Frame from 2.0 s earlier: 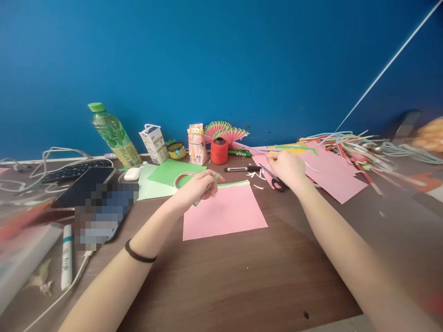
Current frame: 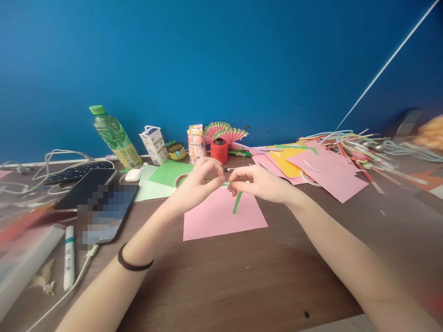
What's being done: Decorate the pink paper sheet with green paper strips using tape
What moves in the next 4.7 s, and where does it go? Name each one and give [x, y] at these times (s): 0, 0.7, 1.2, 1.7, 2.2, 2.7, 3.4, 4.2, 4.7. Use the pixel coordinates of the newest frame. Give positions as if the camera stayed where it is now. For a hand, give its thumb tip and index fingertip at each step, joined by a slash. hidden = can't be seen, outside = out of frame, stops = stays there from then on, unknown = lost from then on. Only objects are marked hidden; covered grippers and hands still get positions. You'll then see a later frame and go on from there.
narrow green paper strip: [239, 196] [238, 197] [234, 197] [238, 196] [240, 193] [242, 196] [242, 196] [244, 187] [219, 196]
left hand: [223, 178]/[223, 181] [229, 184]/[226, 192] [227, 183]/[226, 190] [227, 183]/[227, 191] [225, 184]/[227, 191] [225, 184]/[226, 190] [223, 184]/[224, 188] [164, 174]/[165, 179] [220, 183]/[221, 200]
right hand: [233, 187]/[231, 192] [235, 188]/[233, 194] [235, 187]/[234, 193] [237, 186]/[236, 192] [236, 184]/[235, 192] [236, 185]/[233, 191] [234, 184]/[232, 191] [242, 180]/[238, 186] [232, 193]/[224, 198]

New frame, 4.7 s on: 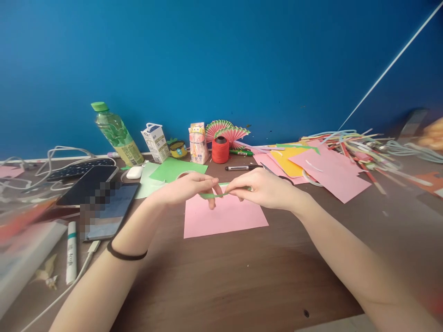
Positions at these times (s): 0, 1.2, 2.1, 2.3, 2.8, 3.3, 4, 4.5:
narrow green paper strip: [220, 195] [218, 189] [223, 181] [224, 184] [224, 187] [224, 196] [221, 205] [224, 215]
left hand: [221, 182]/[222, 198] [198, 193]/[197, 199] [196, 186]/[195, 189] [199, 192]/[194, 196] [203, 190]/[199, 192] [198, 205]/[196, 206] [194, 214]/[194, 217] [198, 222]/[194, 226]
right hand: [233, 191]/[225, 196] [246, 188]/[235, 190] [250, 178]/[251, 182] [250, 179]/[253, 184] [247, 192]/[251, 196] [247, 194]/[251, 199] [245, 199]/[250, 205] [248, 206]/[259, 213]

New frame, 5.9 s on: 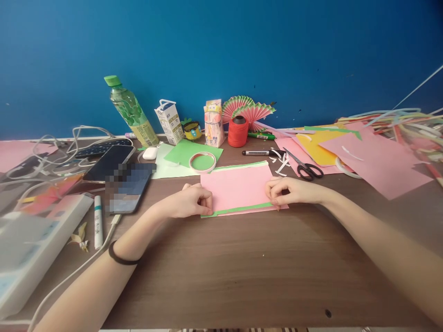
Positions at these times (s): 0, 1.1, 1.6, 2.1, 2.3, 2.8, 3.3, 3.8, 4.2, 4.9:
narrow green paper strip: [241, 209] [241, 209] [241, 209] [241, 209] [241, 209] [241, 208] [245, 184] [239, 188] [237, 190] [250, 187]
left hand: [211, 213]/[205, 214] [211, 214]/[205, 214] [210, 214]/[204, 214] [211, 214]/[205, 214] [211, 214]/[205, 214] [211, 214]/[205, 214] [206, 176]/[204, 176] [206, 174]/[204, 178] [235, 202]/[234, 206] [217, 193]/[202, 202]
right hand: [270, 204]/[285, 210] [271, 205]/[287, 209] [271, 205]/[288, 208] [271, 205]/[288, 208] [272, 205]/[287, 208] [272, 204]/[288, 208] [269, 195]/[274, 203] [262, 194]/[248, 189] [249, 225]/[230, 188] [273, 165]/[259, 166]

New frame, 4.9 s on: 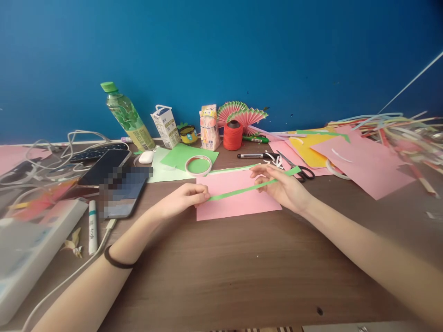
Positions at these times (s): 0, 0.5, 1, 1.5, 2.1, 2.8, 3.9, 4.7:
narrow green paper strip: [244, 190] [237, 196] [235, 210] [234, 215] stops
left hand: [212, 196]/[198, 205] [205, 202]/[194, 213] [205, 214]/[194, 226] [202, 215]/[192, 225] stops
right hand: [266, 168]/[253, 169] [264, 186]/[259, 187] [265, 205]/[265, 205] [262, 213]/[266, 213] stops

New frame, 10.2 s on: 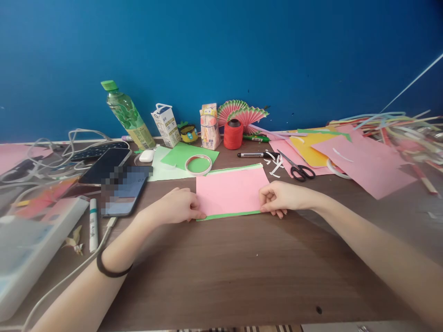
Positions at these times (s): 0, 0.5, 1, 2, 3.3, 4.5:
left hand: [205, 216]/[189, 221] [207, 213]/[198, 226] [215, 214]/[195, 226] [219, 210]/[208, 217] [224, 211]/[234, 195] [225, 211]/[237, 194]

